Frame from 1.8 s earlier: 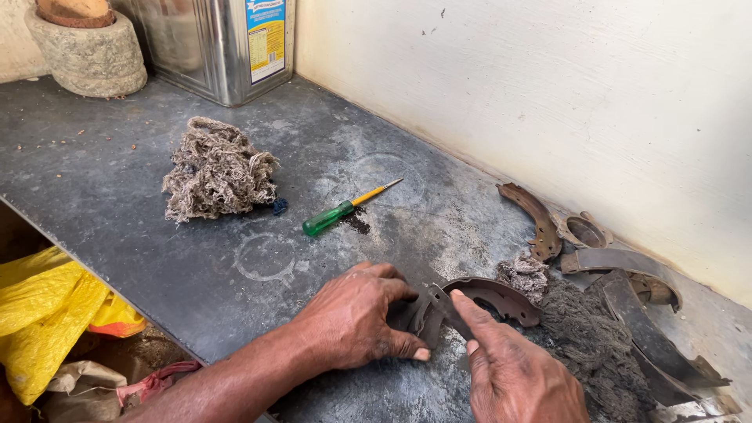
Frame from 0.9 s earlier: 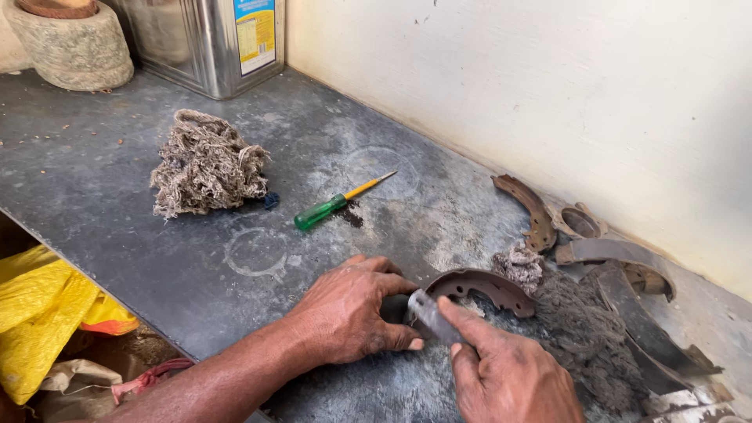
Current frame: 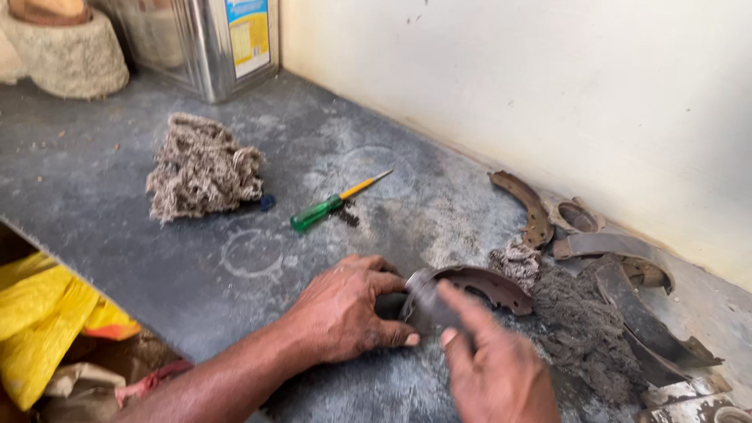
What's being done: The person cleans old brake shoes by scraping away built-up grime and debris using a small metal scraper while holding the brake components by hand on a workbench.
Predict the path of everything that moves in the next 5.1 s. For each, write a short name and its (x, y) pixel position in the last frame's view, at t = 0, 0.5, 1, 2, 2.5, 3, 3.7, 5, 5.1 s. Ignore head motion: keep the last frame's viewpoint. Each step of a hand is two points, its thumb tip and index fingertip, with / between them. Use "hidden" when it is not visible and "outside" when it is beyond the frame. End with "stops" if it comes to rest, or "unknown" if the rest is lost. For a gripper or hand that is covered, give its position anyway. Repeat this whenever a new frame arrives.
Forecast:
flat metal scraper: (437, 303) (418, 315) (423, 306) (416, 325) (431, 300) (435, 295) (475, 332) (430, 308) (426, 314)
left hand: (414, 351)/(406, 289) (415, 350)/(403, 292) (414, 348)/(399, 292) (417, 352)/(402, 293) (418, 350)/(401, 301) (419, 350)/(408, 295) (422, 350)/(408, 292) (418, 335)/(402, 318) (416, 335)/(397, 320)
right hand: (442, 341)/(439, 295) (437, 344)/(428, 298) (439, 341)/(431, 292) (435, 345)/(427, 299) (446, 337)/(440, 292) (446, 326)/(445, 279) (499, 358)/(487, 329) (446, 328)/(442, 300) (440, 334)/(434, 308)

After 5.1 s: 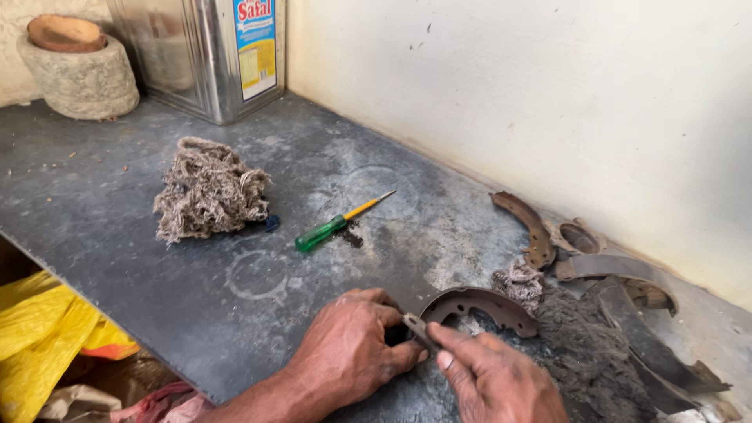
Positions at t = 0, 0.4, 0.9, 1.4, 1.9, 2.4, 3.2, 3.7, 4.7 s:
dark brown curved brake shoe: (462, 297) (459, 298) (460, 294) (460, 295) (463, 298) (462, 297) (462, 297) (464, 298) (410, 307)
flat metal scraper: (424, 334) (416, 335) (425, 326) (418, 330) (418, 335) (419, 331) (421, 331) (421, 330) (423, 366)
left hand: (415, 356)/(395, 340) (408, 351)/(391, 342) (409, 351)/(392, 338) (407, 350)/(392, 339) (408, 347)/(393, 336) (415, 347)/(392, 337) (415, 351)/(391, 341) (416, 350)/(400, 334) (384, 310)/(398, 293)
right hand: (439, 354)/(432, 328) (439, 362)/(436, 338) (445, 360)/(441, 333) (435, 364)/(432, 340) (443, 359)/(439, 330) (442, 353)/(440, 328) (445, 357)/(442, 335) (445, 350)/(442, 327) (438, 390)/(434, 352)

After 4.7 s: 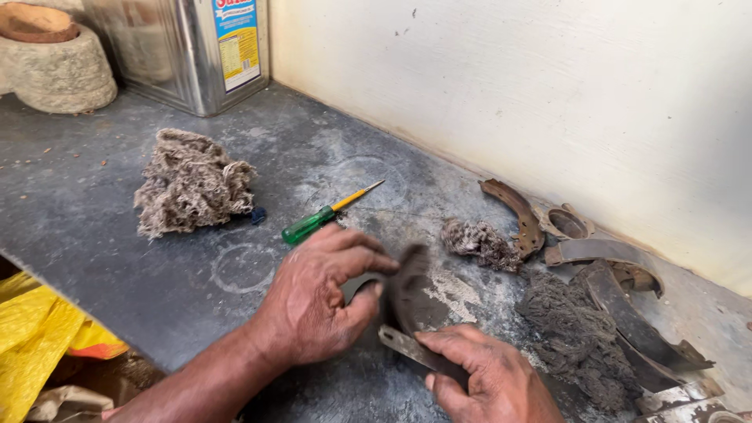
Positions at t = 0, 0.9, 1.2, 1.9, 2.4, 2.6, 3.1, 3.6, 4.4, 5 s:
dark brown curved brake shoe: (402, 294) (395, 308) (399, 324) (399, 321) (404, 320) (404, 315) (410, 315) (409, 309) (425, 300) (423, 295)
flat metal scraper: (417, 352) (467, 311) (458, 290) (450, 291) (452, 303) (449, 287) (449, 308) (449, 290) (459, 295) (455, 294)
left hand: (376, 297)/(390, 280) (390, 344)/(378, 312) (388, 358)/(391, 307) (387, 358)/(386, 314) (402, 350)/(395, 311) (401, 348)/(393, 310) (406, 347)/(398, 307) (410, 343)/(389, 320) (420, 342)/(405, 297) (399, 333)/(402, 299)
right hand: (432, 376)/(428, 338) (474, 326)/(480, 328) (460, 302)/(467, 275) (460, 307)/(462, 287) (458, 309)/(461, 287) (459, 304)/(463, 281) (456, 312)/(458, 288) (458, 312)/(461, 285) (460, 301)/(468, 281) (461, 308)/(464, 289)

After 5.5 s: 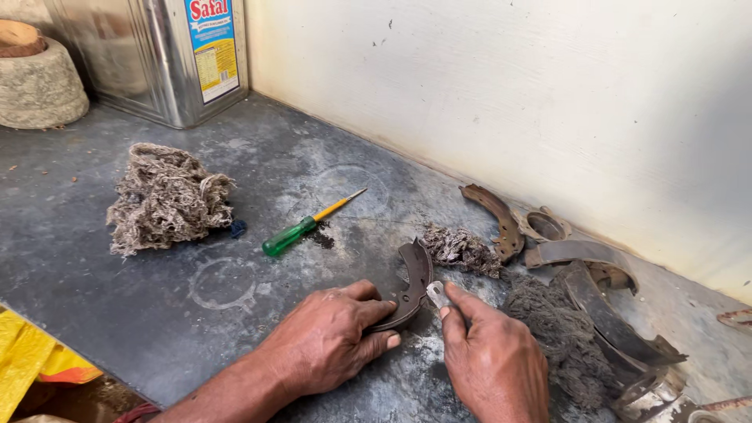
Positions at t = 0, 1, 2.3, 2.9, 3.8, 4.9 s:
dark brown curved brake shoe: (409, 302) (413, 296) (419, 285) (419, 289) (415, 283) (409, 277)
flat metal scraper: (439, 297) (438, 300) (417, 314) (443, 304) (429, 320) (424, 315)
left hand: (395, 342)/(391, 309) (390, 352)/(395, 308) (399, 348)/(391, 317) (393, 355)/(405, 307) (401, 352)/(411, 310) (399, 348)/(405, 306)
right hand: (443, 306)/(452, 288) (444, 317)/(448, 296) (424, 330)/(428, 307) (448, 317)/(457, 300) (437, 330)/(441, 307) (429, 334)/(433, 308)

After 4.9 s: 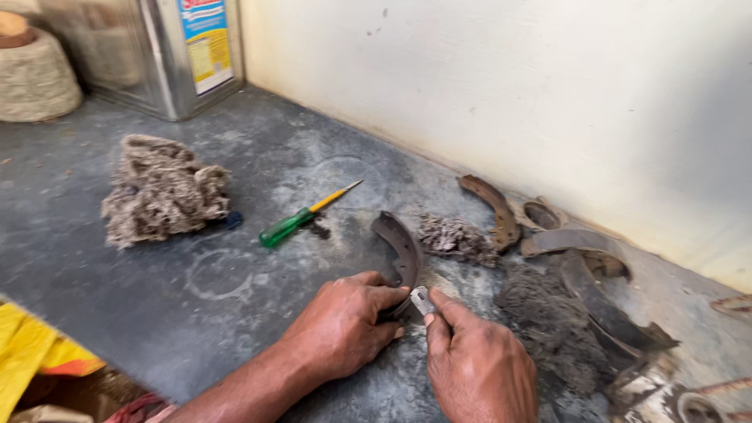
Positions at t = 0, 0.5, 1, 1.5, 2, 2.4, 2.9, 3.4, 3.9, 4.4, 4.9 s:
flat metal scraper: (424, 303) (435, 305) (439, 304) (440, 299) (430, 309) (429, 316) (422, 333) (425, 322) (450, 311) (446, 293) (445, 299)
left hand: (399, 335)/(406, 295) (387, 337)/(407, 290) (388, 338)/(413, 296) (393, 337)/(416, 295) (394, 334)/(413, 289) (399, 335)/(414, 290) (398, 336)/(415, 289) (389, 342)/(411, 282) stops
right hand: (429, 322)/(434, 296) (439, 316)/(448, 295) (443, 315)/(452, 297) (445, 312)/(453, 293) (437, 325)/(442, 305) (435, 327)/(441, 303) (434, 340)/(436, 307) (453, 353)/(436, 313) (459, 335)/(458, 299) (444, 306)/(452, 271) (442, 314)/(448, 278)

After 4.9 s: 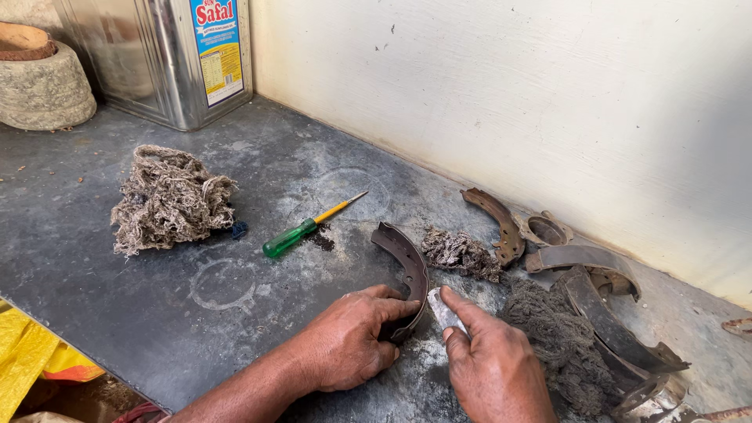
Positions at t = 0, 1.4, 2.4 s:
right hand: (443, 329)/(449, 291) (441, 344)/(445, 309) (443, 345)/(451, 306)

